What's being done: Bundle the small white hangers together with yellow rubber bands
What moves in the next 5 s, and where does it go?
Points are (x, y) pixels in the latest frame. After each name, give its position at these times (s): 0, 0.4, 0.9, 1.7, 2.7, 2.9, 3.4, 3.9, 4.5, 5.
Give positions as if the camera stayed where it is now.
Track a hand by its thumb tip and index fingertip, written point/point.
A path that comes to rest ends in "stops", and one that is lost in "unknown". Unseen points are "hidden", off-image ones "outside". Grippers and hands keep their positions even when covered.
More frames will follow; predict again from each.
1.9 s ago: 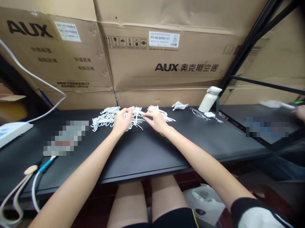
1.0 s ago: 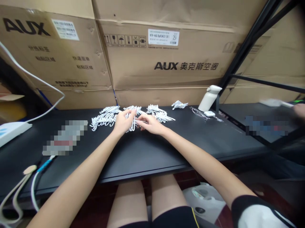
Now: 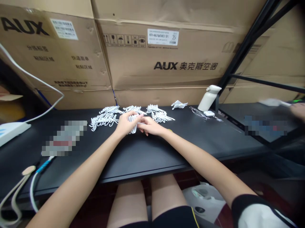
bunch of small white hangers: (133, 124) (128, 119) (120, 118) (121, 118) (122, 119) (124, 120) (128, 119) (130, 121) (130, 123) (131, 124)
small white hanger: hidden hidden (134, 121) (137, 122) (144, 118) (146, 109) (138, 114) (135, 118) (134, 122) hidden
left hand: (141, 115)/(140, 118) (132, 108)/(133, 114) (119, 104)/(122, 108) (121, 105)/(123, 110) (124, 107)/(125, 110) (128, 108)/(128, 111) (133, 109)/(134, 114) (135, 111)/(135, 114) (137, 112)/(138, 117) (139, 114)/(139, 118)
right hand: (135, 126)/(138, 127) (137, 119)/(138, 122) (136, 132)/(134, 126) (143, 124)/(147, 127) (150, 119)/(149, 121) (151, 111)/(149, 114) (142, 115)/(143, 117) (141, 119)/(141, 121) (138, 122)/(138, 123) (134, 125)/(137, 127)

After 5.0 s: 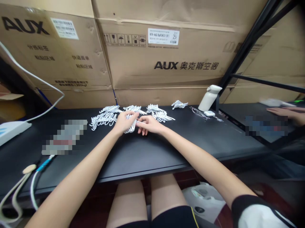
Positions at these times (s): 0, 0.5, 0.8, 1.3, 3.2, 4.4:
small white hanger: hidden hidden hidden hidden (149, 104) (138, 121)
right hand: (134, 125)/(137, 126) (134, 126)/(139, 127) (134, 126)/(139, 127) (134, 126)/(138, 128) (152, 108)/(149, 108) (144, 120)/(142, 121)

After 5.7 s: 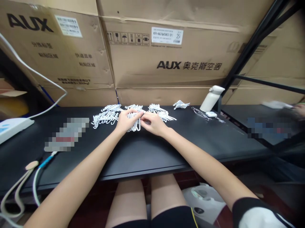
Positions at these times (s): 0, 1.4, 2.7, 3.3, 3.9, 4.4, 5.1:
right hand: (142, 121)/(142, 124) (139, 128)/(141, 125) (136, 133)/(142, 126) (138, 130)/(140, 122) (138, 129)/(141, 122) (138, 129)/(140, 121) (135, 131)/(138, 122)

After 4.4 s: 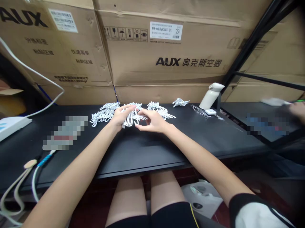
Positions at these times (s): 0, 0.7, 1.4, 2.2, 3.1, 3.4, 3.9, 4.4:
bunch of small white hangers: (130, 118) (133, 119) (133, 120) (132, 118) (131, 121) (121, 117) (123, 119) (125, 121)
left hand: (137, 107)/(136, 108) (140, 109)/(140, 113) (140, 109)/(139, 115) (137, 106)/(137, 114) (138, 112)/(138, 114) (125, 106)/(125, 108) (128, 109)/(127, 110) (133, 111)/(132, 112)
right hand: (137, 127)/(139, 119) (134, 129)/(137, 120) (138, 125)/(138, 123) (134, 121)/(137, 121) (135, 121)/(137, 121) (138, 116)/(138, 115) (140, 125)/(138, 124) (143, 122)/(142, 119)

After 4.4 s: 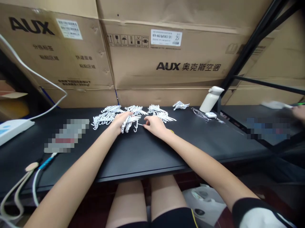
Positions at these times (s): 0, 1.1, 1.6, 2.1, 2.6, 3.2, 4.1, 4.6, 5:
bunch of small white hangers: (127, 124) (130, 122) (131, 122) (131, 122) (134, 124) stops
small white hanger: (137, 125) (139, 119) (137, 121) (136, 122) hidden hidden hidden hidden hidden
left hand: (134, 114)/(133, 115) (138, 113)/(137, 116) (140, 114)/(137, 115) (140, 114)/(138, 115) (142, 115)/(141, 119) (144, 117)/(143, 119) stops
right hand: (144, 125)/(143, 122) (145, 121)/(144, 124) (143, 122)/(142, 124) (139, 124)/(140, 125) (137, 128)/(142, 131) (138, 129)/(143, 135) stops

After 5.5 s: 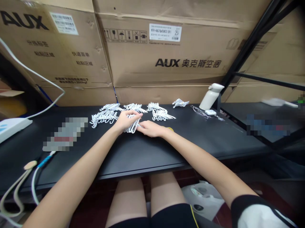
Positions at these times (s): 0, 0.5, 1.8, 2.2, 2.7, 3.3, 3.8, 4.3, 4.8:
bunch of small white hangers: (133, 124) (133, 124) (132, 121) (131, 122) (132, 124) (133, 123) (131, 119) (131, 118) (127, 116)
yellow rubber band: (162, 130) (162, 130) (162, 130) (162, 130) (162, 130) (162, 130) (162, 130) (160, 129) (154, 104)
left hand: (143, 115)/(140, 118) (143, 115)/(141, 118) (139, 112)/(139, 113) (139, 120)/(140, 121) (140, 125)/(136, 127) (142, 124)/(141, 125) (140, 115)/(139, 117) (140, 115)/(139, 115) (134, 109)/(134, 109)
right hand: (135, 128)/(142, 133) (135, 128)/(142, 133) (135, 125)/(143, 130) (135, 125)/(139, 133) (135, 130)/(142, 134) (138, 128)/(141, 129) (156, 126)/(156, 125) (161, 127)/(160, 126) (155, 105)/(156, 106)

